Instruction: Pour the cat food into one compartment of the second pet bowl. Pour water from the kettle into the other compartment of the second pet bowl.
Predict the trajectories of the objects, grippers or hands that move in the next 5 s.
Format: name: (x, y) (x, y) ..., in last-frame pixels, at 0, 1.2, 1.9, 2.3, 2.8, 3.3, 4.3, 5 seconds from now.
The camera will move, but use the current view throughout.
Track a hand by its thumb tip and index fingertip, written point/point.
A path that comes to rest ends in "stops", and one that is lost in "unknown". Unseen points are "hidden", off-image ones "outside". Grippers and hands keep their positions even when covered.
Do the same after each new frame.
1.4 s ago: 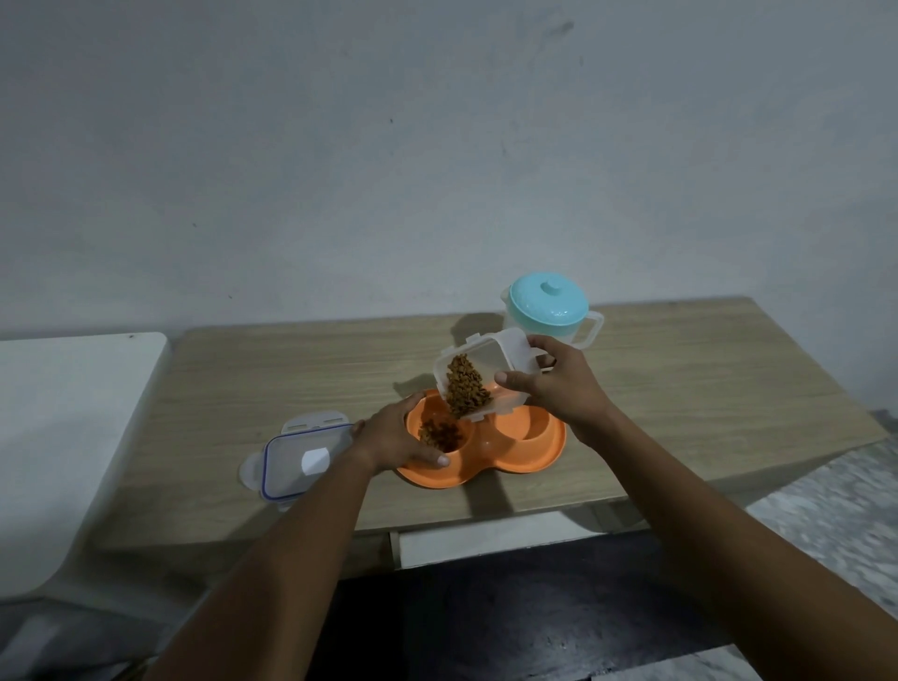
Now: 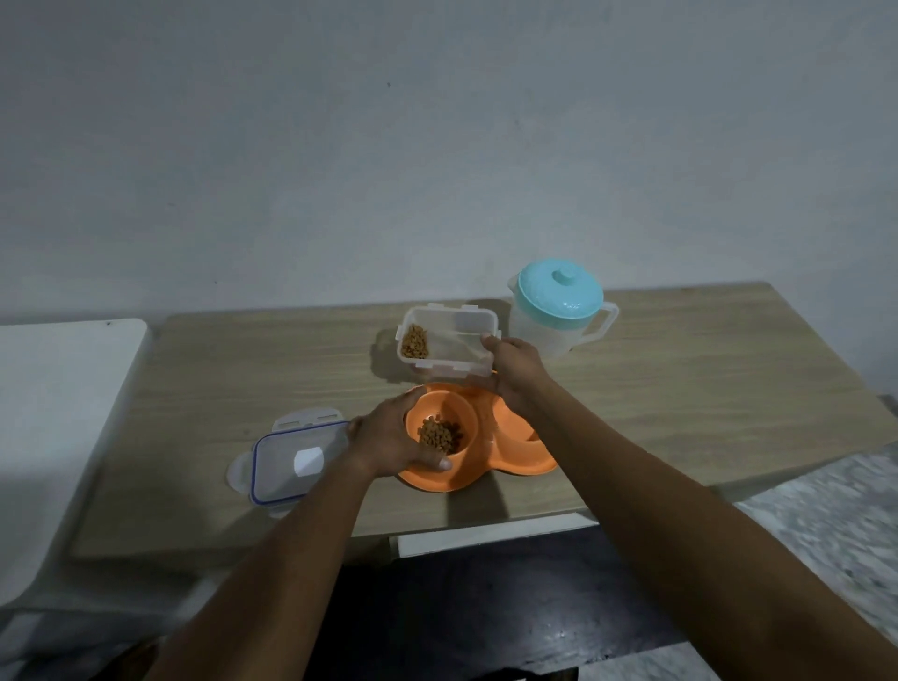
clear pitcher with light blue lid: (556, 309) (570, 307) (610, 342) (632, 371) stops
left hand: (462, 464)/(437, 387) (486, 461)/(440, 381) stops
right hand: (480, 337)/(481, 344) (580, 278)/(581, 309) (595, 308)/(654, 325) (584, 347)/(655, 342) (578, 356)/(629, 344) (578, 357)/(633, 343) (584, 357)/(646, 340) (606, 352)/(663, 360)

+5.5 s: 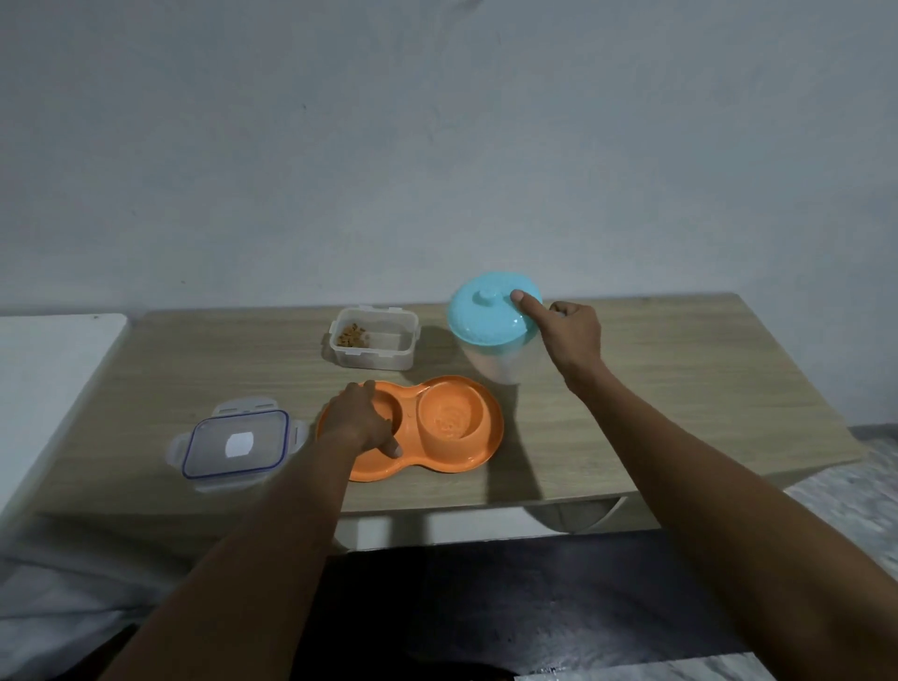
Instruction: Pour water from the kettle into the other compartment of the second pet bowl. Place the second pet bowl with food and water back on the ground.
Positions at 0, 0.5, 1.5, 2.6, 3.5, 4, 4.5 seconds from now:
orange double pet bowl: (411, 427) (411, 427) (411, 427) (417, 432) (831, 487) outside outside
clear pitcher with light blue lid: (497, 327) (457, 323) stops
left hand: (399, 454)/(364, 383) (401, 457)/(364, 385) (398, 429)/(353, 384) (343, 422)/(340, 422) (734, 450)/(729, 450) outside outside
right hand: (513, 295)/(553, 327) (484, 290)/(498, 324) (502, 403)/(500, 409) (486, 423)/(498, 425) outside outside outside

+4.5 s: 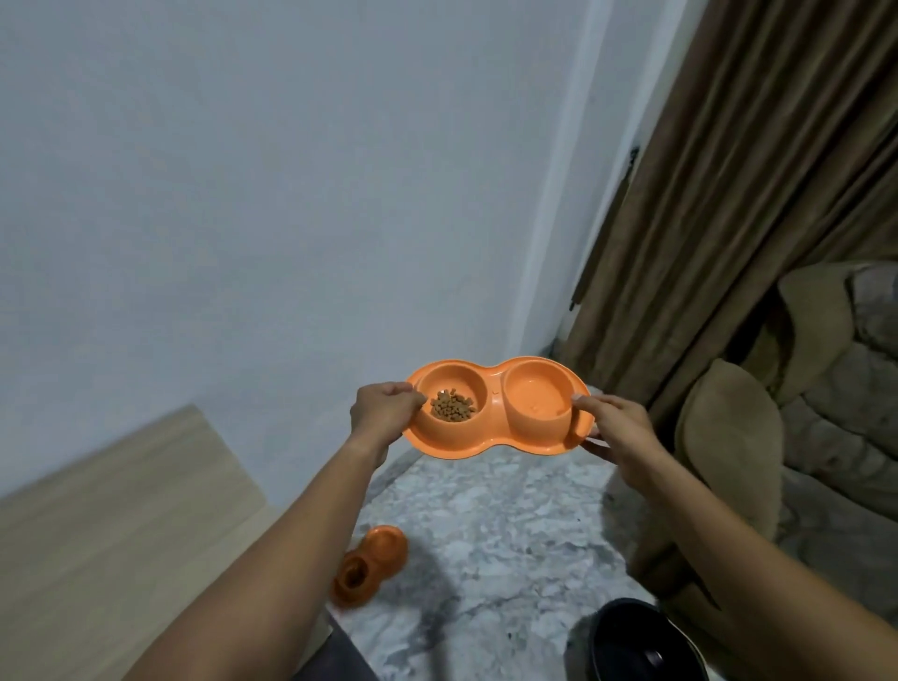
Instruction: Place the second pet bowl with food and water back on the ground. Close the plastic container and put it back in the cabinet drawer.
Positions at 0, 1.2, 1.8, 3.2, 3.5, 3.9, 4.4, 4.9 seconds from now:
orange double pet bowl: (495, 407) (464, 424) (445, 488) (441, 495) (441, 495) (441, 495) (441, 495) hidden
left hand: (420, 393)/(415, 388) (441, 425)/(427, 427) (425, 498)/(419, 497) (350, 405)/(331, 395) (81, 679)/(47, 645) outside unknown
right hand: (572, 397)/(574, 401) (498, 399)/(495, 395) (470, 467)/(467, 465) (389, 405)/(379, 394) (207, 584)/(198, 555) outside unknown

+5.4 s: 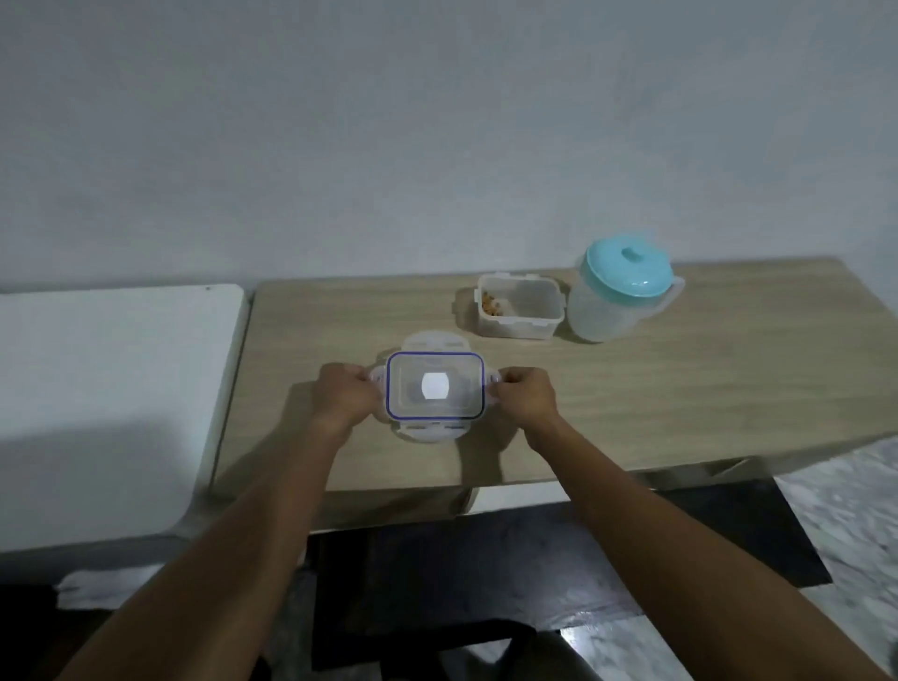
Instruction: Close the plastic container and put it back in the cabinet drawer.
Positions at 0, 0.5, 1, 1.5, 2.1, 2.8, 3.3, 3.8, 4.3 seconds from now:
clear plastic food container: (519, 306) (519, 306) (514, 309) (491, 331) stops
clear container lid with blue seal: (435, 385) (513, 284) (513, 298) (490, 320) stops
left hand: (384, 389)/(383, 387) (453, 293)/(451, 281) (480, 302)/(466, 283) (459, 320)/(441, 315) (477, 328)/(447, 323) (467, 325)/(456, 332) (467, 325)/(460, 332) (482, 373)/(463, 287) (482, 362)/(469, 291)
right hand: (490, 383)/(485, 396) (581, 292)/(575, 275) (555, 307)/(565, 293) (540, 320)/(549, 311) (540, 317)/(553, 308) (538, 320)/(535, 325) (537, 321)/(533, 326) (520, 367)/(507, 284) (513, 362)/(500, 290)

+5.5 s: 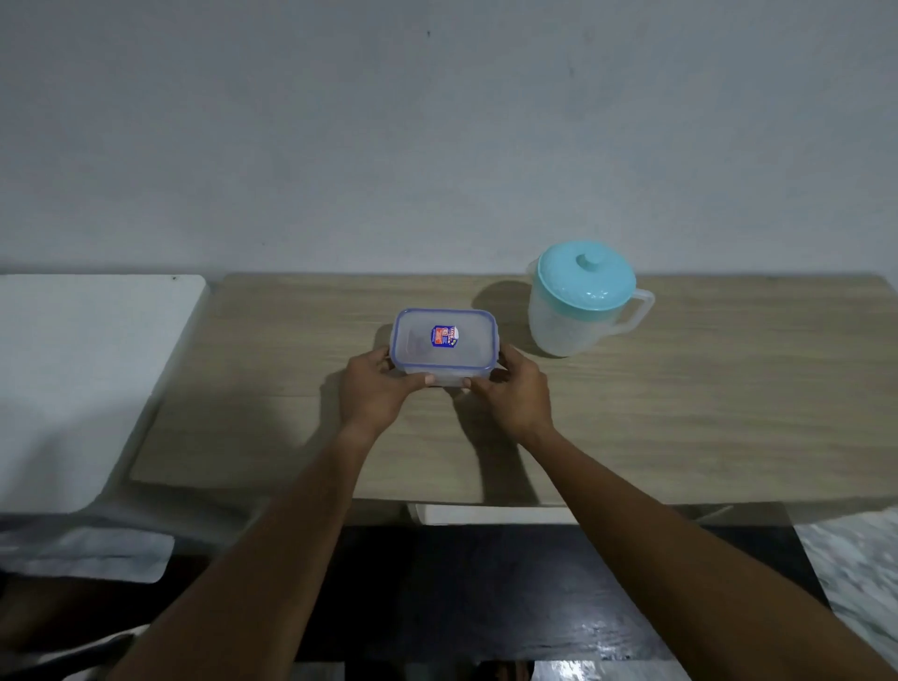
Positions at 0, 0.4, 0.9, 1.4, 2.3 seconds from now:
clear plastic food container: (445, 352) (466, 385) (484, 510) (511, 572) (478, 497)
clear container lid with blue seal: (445, 338) (467, 368) (485, 493) (511, 556) (478, 492)
left hand: (433, 381)/(418, 358) (453, 423)/(426, 385) (454, 565)/(426, 498) (489, 627)/(463, 561) (460, 499)/(454, 517)
right hand: (463, 380)/(478, 342) (490, 423)/(509, 372) (509, 561)/(534, 498) (538, 619)/(559, 550) (490, 496)/(511, 497)

